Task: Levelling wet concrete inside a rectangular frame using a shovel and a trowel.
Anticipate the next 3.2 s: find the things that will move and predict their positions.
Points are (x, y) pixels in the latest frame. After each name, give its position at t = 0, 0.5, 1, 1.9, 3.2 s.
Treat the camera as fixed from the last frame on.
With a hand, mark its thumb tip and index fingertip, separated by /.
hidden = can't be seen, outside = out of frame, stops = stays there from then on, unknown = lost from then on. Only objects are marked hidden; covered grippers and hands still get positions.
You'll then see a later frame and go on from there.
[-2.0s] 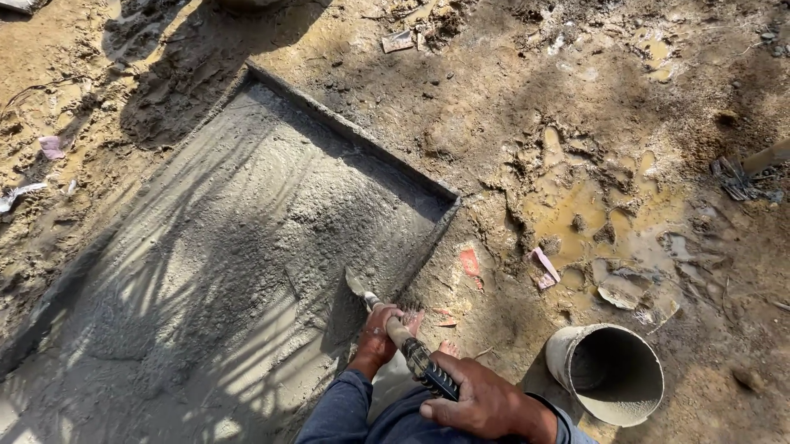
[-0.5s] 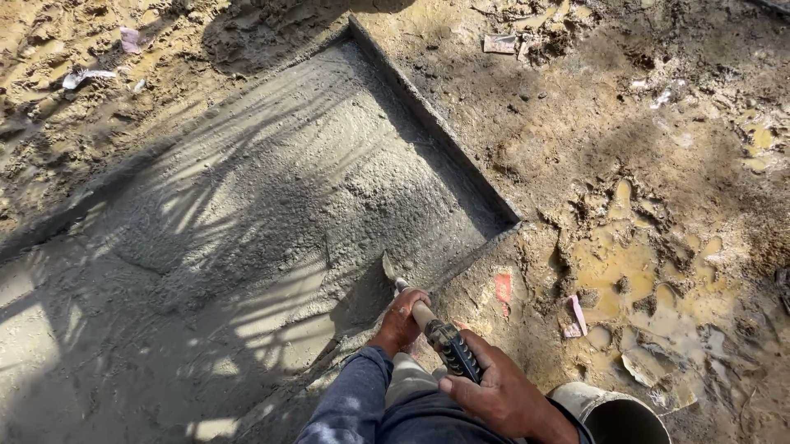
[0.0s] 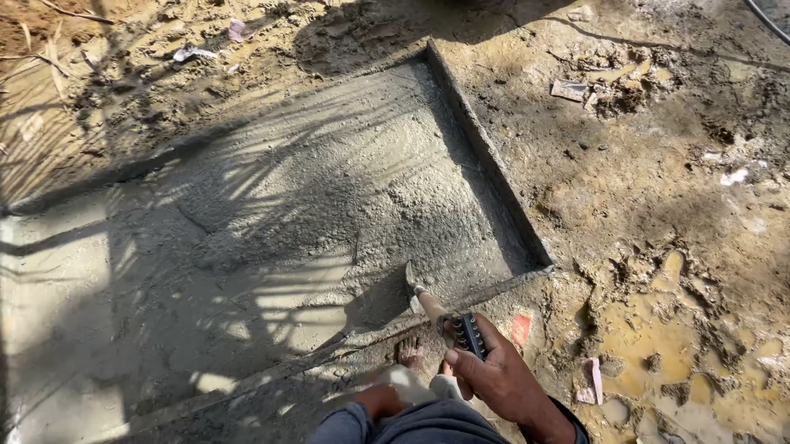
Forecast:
shovel with wooden shaft and black D-grip: (431, 306) (416, 292) (393, 276) (406, 283) (376, 281)
left hand: (405, 406)/(395, 406) (410, 426)/(398, 433) (392, 430)/(390, 427) (365, 420)/(368, 425) (380, 409)/(376, 404)
right hand: (449, 348)/(446, 330) (470, 299)/(455, 278) (430, 268)/(420, 254) (464, 249)/(451, 243) (418, 265)/(416, 255)

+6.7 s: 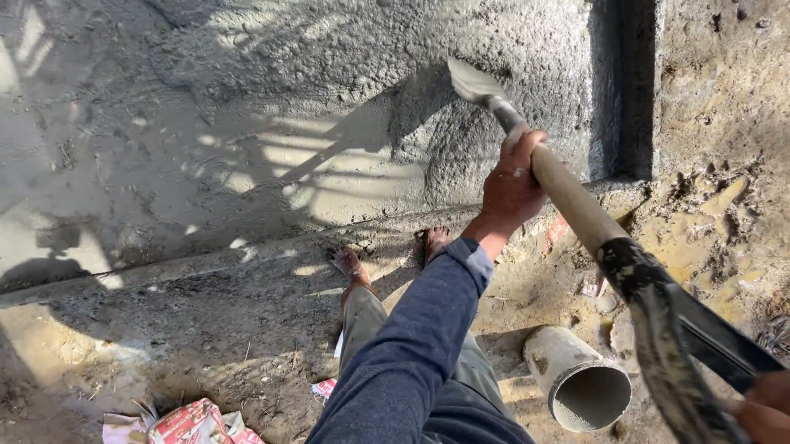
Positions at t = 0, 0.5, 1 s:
shovel with wooden shaft and black D-grip: (565, 195) (538, 215) (540, 175)
left hand: (566, 162)/(541, 127) (516, 198)/(500, 177) (528, 149)/(511, 117)

